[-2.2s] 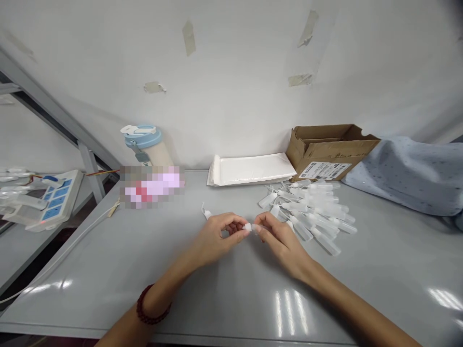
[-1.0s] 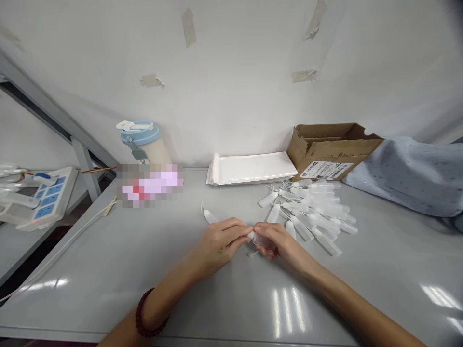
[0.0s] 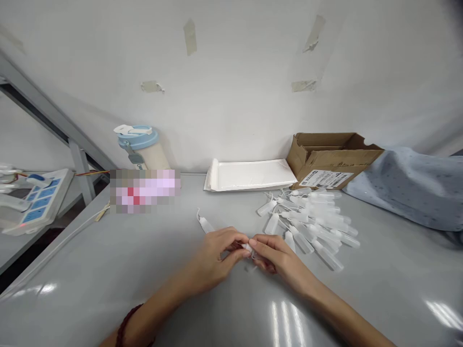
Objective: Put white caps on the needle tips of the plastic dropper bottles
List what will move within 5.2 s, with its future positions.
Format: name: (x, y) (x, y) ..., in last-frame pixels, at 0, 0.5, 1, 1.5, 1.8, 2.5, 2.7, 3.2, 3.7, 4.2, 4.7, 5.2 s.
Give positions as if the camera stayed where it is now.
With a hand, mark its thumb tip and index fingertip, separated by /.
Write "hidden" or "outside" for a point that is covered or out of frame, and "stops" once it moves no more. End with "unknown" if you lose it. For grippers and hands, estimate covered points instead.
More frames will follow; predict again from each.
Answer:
translucent dropper bottle: (251, 251) (257, 253) (252, 250) (250, 244) (252, 251) (254, 251) (254, 254) (259, 257) (259, 254) (260, 245) (259, 237) (312, 200)
left hand: (247, 249)/(251, 251) (248, 250)/(251, 252) (248, 249)/(252, 251) (250, 245)/(248, 251) (253, 249)/(242, 268) (252, 251)/(247, 263) (253, 252)/(242, 272) (253, 261)/(257, 264) (256, 252)/(251, 272) (253, 251)/(261, 249) (247, 240)/(253, 237) (225, 220)/(225, 233)
right hand: (248, 240)/(259, 262) (252, 235)/(257, 260) (252, 239)/(262, 260) (253, 239)/(262, 257) (255, 237)/(260, 255) (255, 235)/(256, 245) (253, 237)/(256, 248) (252, 231)/(258, 251) (259, 234)/(256, 242) (259, 227)/(257, 234) (257, 242)/(249, 236) (305, 205)/(304, 195)

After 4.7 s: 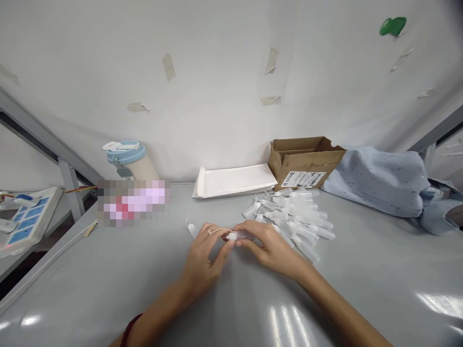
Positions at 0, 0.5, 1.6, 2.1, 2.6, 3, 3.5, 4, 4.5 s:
translucent dropper bottle: (239, 236) (283, 199) (289, 204) (299, 202) hidden hidden hidden hidden hidden
translucent dropper bottle: (193, 230) hidden (203, 244) (218, 273) (255, 202) (266, 208) hidden hidden hidden
left hand: (229, 240)/(234, 236) (209, 223)/(209, 236) (207, 235)/(207, 236) (227, 258)/(230, 264) (262, 207)/(264, 203) (228, 229)/(227, 236) (221, 229)/(222, 237) stops
right hand: (237, 240)/(230, 236) (277, 203)/(276, 194) (286, 203)/(280, 199) (294, 197)/(285, 196) (296, 196)/(289, 196) (286, 199)/(280, 200) (263, 207)/(267, 198) (278, 201)/(275, 200) (290, 195)/(285, 195)

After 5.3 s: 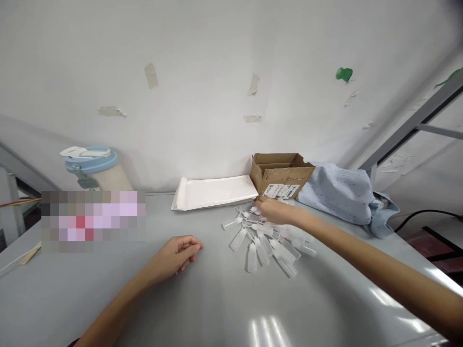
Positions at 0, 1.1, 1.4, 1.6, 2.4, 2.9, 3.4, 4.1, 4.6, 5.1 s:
translucent dropper bottle: hidden hidden hidden (251, 221) (255, 230) (257, 223) (249, 243) (237, 253) stops
left hand: (202, 245)/(202, 253) (203, 246)/(202, 253) (204, 246)/(202, 254) (205, 245)/(202, 253) (238, 232)/(238, 217) (220, 243)/(219, 225) (222, 247)/(229, 249) (221, 239)/(226, 253) (223, 240)/(230, 249) (225, 247)/(228, 261)
right hand: (258, 217)/(256, 210) (255, 231)/(252, 222) (261, 216)/(259, 207) (250, 230)/(253, 229) (257, 229)/(257, 227) (263, 218)/(255, 209) (238, 244)/(243, 232) (235, 248)/(234, 255) (234, 250)/(234, 258) (233, 252)/(238, 262)

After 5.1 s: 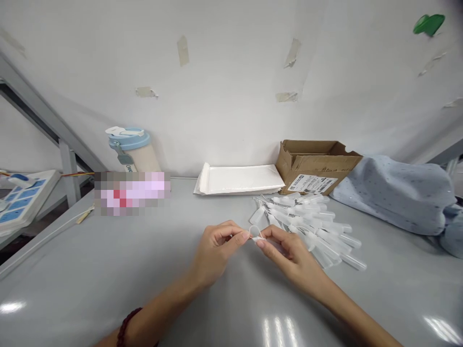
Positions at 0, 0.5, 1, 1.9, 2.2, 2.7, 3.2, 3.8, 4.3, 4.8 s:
translucent dropper bottle: (264, 243) (265, 241) (263, 240) (240, 231) (222, 245) stops
translucent dropper bottle: (257, 216) (257, 216) (257, 216) (257, 216) (257, 216) (262, 220) (264, 225) (266, 229) (260, 235) (259, 235)
left hand: (249, 232)/(251, 248) (248, 228)/(247, 245) (248, 228)/(248, 246) (226, 216)/(226, 228) (212, 208)/(213, 216) (224, 226)/(221, 220) (229, 220)/(229, 215) (237, 229)/(239, 237) (240, 229)/(243, 233) (240, 229)/(244, 234)
right hand: (257, 240)/(261, 251) (258, 236)/(260, 251) (256, 238)/(259, 251) (268, 226)/(266, 230) (264, 226)/(258, 216) (264, 228)/(261, 233) (266, 229)/(260, 218) (268, 232)/(260, 222) (264, 238)/(252, 229) (264, 239)/(251, 229)

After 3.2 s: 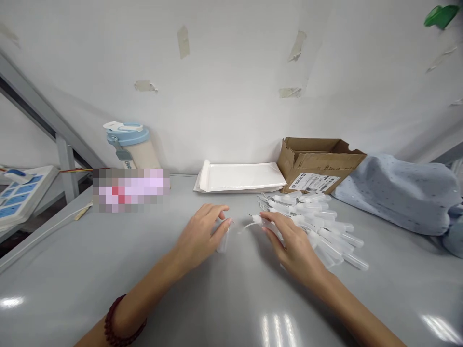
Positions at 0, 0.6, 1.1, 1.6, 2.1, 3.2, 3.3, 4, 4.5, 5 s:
translucent dropper bottle: (265, 224) (268, 227) (261, 233) (260, 234) (261, 234) (258, 235) (259, 235) (257, 240) stops
left hand: (229, 218)/(230, 213) (238, 227)/(240, 236) (241, 227)/(244, 231) (241, 227)/(245, 232) (240, 228)/(244, 234) (241, 235)/(246, 232) (242, 235)/(247, 233) (242, 238)/(249, 246) (242, 234)/(247, 233) (244, 240)/(247, 249)
right hand: (268, 227)/(261, 216) (269, 231)/(261, 220) (265, 237)/(253, 227) (265, 238)/(252, 228) (265, 238)/(252, 228) (272, 240)/(254, 230) (271, 238)/(255, 230) (267, 244)/(252, 240) (268, 241)/(253, 231) (269, 245)/(251, 241)

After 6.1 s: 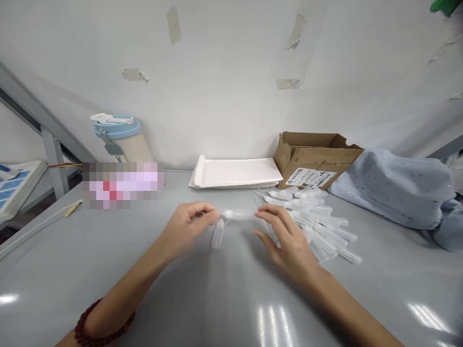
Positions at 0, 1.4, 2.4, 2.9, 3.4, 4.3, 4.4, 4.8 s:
translucent dropper bottle: (239, 215) hidden (214, 208) stops
translucent dropper bottle: hidden (255, 229) (255, 233) (255, 235) (257, 231) (257, 235) (257, 237) (233, 218)
left hand: (219, 212)/(218, 225) (222, 218)/(229, 204) (234, 223)/(233, 238) (232, 227)/(234, 240) (231, 225)/(236, 231) (234, 228)/(236, 238) (234, 231)/(236, 241) (226, 232)/(221, 246)
right hand: (263, 228)/(253, 217) (259, 228)/(250, 231) (258, 225)/(253, 241) (256, 229)/(252, 242) (259, 225)/(252, 236) (261, 229)/(252, 238) (261, 230)/(252, 236) (271, 225)/(281, 228)

